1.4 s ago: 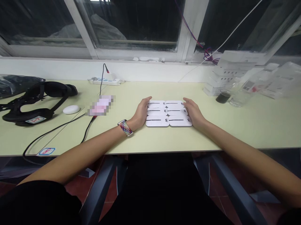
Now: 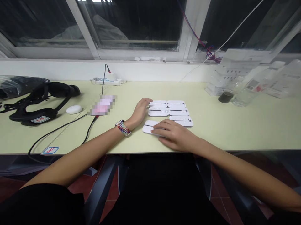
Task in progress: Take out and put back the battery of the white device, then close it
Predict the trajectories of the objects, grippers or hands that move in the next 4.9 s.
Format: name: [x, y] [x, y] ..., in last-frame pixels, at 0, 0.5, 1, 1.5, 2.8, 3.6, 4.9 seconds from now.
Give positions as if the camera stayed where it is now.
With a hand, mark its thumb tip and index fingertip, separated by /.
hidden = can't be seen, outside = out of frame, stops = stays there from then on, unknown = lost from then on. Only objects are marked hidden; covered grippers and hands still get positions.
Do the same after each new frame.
white device with black stripe: [154, 128] [153, 134] [154, 136] [153, 137] [155, 139] [155, 138] [157, 136]
white back cover: hidden [154, 133] [154, 136] [154, 137] [155, 136] [158, 137] [201, 111]
left hand: [148, 101]/[153, 103] [160, 116]/[164, 113] [152, 145]/[164, 120] [152, 145]/[163, 122] [152, 148]/[165, 126] [154, 147]/[164, 124] [157, 144]/[164, 119]
right hand: [160, 138]/[151, 134] [162, 129]/[155, 127] [167, 142]/[163, 142] [162, 143]/[167, 144] [165, 146]/[155, 142] [160, 147]/[157, 132] [208, 115]/[212, 122]

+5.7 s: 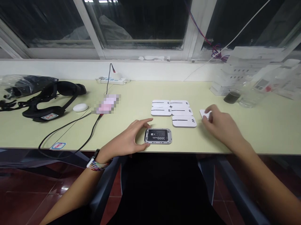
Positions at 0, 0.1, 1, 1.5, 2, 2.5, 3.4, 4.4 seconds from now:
black battery: [158, 135] [158, 135] hidden hidden [157, 132] [175, 130] [179, 134] [178, 134]
left hand: [148, 143]/[154, 120] [147, 143]/[153, 120] [148, 142]/[150, 118] [145, 141]/[146, 112] [148, 142]/[147, 112] [147, 143]/[148, 114] [148, 142]/[149, 115] [148, 142]/[150, 117]
right hand: [203, 117]/[204, 114] [185, 126]/[183, 127] [151, 137]/[152, 136] [145, 140]/[146, 138] [151, 137]/[150, 131] [182, 132]/[180, 122] [187, 140]/[184, 129] [187, 140]/[183, 128]

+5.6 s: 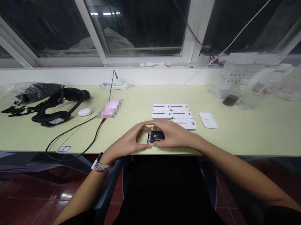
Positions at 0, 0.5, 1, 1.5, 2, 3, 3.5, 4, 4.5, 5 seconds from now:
white back cover: [208, 120] [208, 120] [203, 120] [204, 116] [157, 137] [159, 137] stops
left hand: [152, 146]/[153, 122] [151, 145]/[152, 121] [151, 144]/[152, 122] [151, 145]/[152, 122] [151, 145]/[154, 124] [151, 145]/[157, 132] [151, 144]/[157, 133] [150, 140]/[156, 131] [149, 137]/[156, 130] [148, 139]/[161, 132]
right hand: [155, 142]/[144, 127] [175, 136]/[178, 139] [203, 122]/[209, 121] [205, 114]/[204, 112] [162, 143]/[156, 142] [173, 145]/[166, 137] [172, 144]/[167, 139] [172, 138]/[166, 136] [172, 136]/[165, 132] [172, 138]/[159, 134]

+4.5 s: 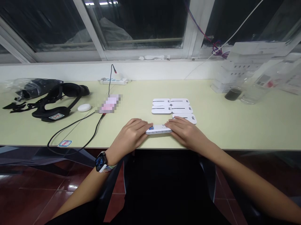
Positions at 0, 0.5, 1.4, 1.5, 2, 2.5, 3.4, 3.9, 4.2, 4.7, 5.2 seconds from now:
white device with black stripe: [159, 131] [158, 132] [153, 125] [153, 125] [164, 97] [161, 95] [161, 98] stops
white device with black stripe: [161, 109] [161, 109] [161, 109] [161, 109] [161, 109] [162, 109] [161, 115] [162, 118] stops
white device with black stripe: [161, 101] [161, 101] [161, 101] [161, 101] [161, 101] [161, 101] [162, 105] [161, 107] stops
left hand: [148, 131]/[155, 125] [147, 134]/[160, 127] [143, 122]/[145, 119] [139, 120]/[143, 117] [136, 120]/[139, 113] [156, 119]/[157, 107] [163, 120]/[165, 109] [163, 123]/[165, 111] [163, 124]/[164, 112] [164, 121]/[163, 109] unknown
right hand: [171, 131]/[164, 127] [171, 133]/[158, 128] [156, 132]/[152, 122] [156, 132]/[151, 122] [165, 102]/[164, 98] [161, 97]/[160, 95] [165, 101]/[161, 99] [165, 103]/[161, 101] [165, 103]/[161, 102] [169, 98]/[164, 96] [193, 100]/[191, 93]

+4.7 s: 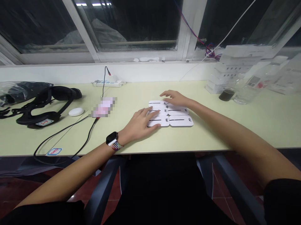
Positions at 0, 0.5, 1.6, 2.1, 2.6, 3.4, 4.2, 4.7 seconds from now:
white device with black stripe: [181, 121] [181, 121] [181, 121] [181, 121] [181, 121] [186, 131] [180, 121] [180, 120]
right hand: [165, 100]/[160, 98] [188, 102]/[187, 95] [183, 103]/[181, 97] [183, 104]/[180, 98] [184, 102]/[181, 98] [191, 139]/[184, 127] [184, 126]/[178, 119] [189, 100]/[187, 96]

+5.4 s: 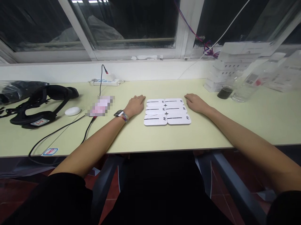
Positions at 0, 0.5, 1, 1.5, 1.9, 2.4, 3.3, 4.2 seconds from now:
white device with black stripe: [179, 119] [179, 119] [179, 119] [179, 119] [179, 119] [179, 119] [179, 119] [185, 131]
right hand: [186, 101]/[182, 98] [186, 100]/[183, 98] [186, 100]/[182, 98] [187, 100]/[182, 98] [187, 100]/[182, 98] [186, 100]/[182, 98] [188, 98]/[184, 95] [190, 140]/[182, 131]

